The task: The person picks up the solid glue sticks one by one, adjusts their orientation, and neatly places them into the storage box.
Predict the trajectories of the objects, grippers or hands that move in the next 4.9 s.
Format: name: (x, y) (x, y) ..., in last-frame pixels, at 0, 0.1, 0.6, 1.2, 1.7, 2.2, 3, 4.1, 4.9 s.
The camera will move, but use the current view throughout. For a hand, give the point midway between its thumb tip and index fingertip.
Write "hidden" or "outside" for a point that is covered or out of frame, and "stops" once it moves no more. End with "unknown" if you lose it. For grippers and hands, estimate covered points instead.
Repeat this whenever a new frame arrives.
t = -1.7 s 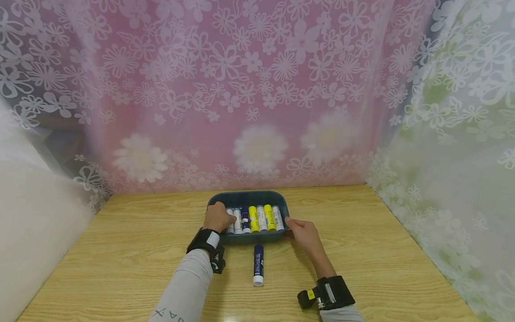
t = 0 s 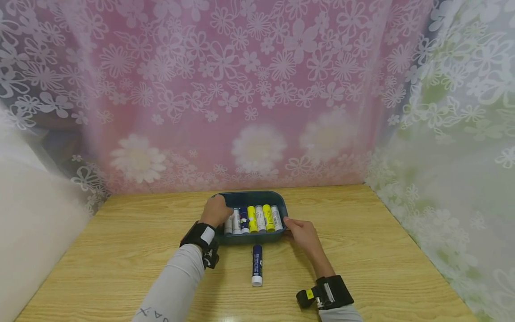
left hand: (233, 213) (234, 211) (241, 205) (252, 212) (258, 232) (259, 247) (263, 259) stops

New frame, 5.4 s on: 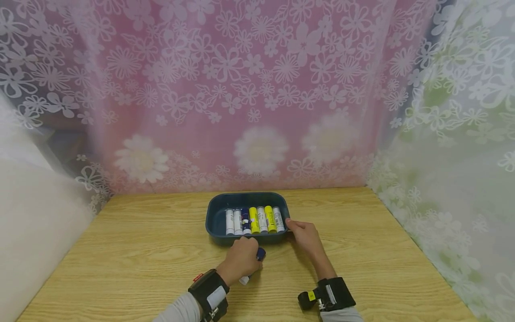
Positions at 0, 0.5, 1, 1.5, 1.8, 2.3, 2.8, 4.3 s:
dark blue glue stick with white base: (254, 266) (254, 266) (253, 266) (254, 266) (257, 262) (260, 245) (245, 220) (224, 218)
left hand: (262, 260) (262, 260) (262, 262) (263, 262) (266, 258) (268, 243) (251, 220) (229, 213)

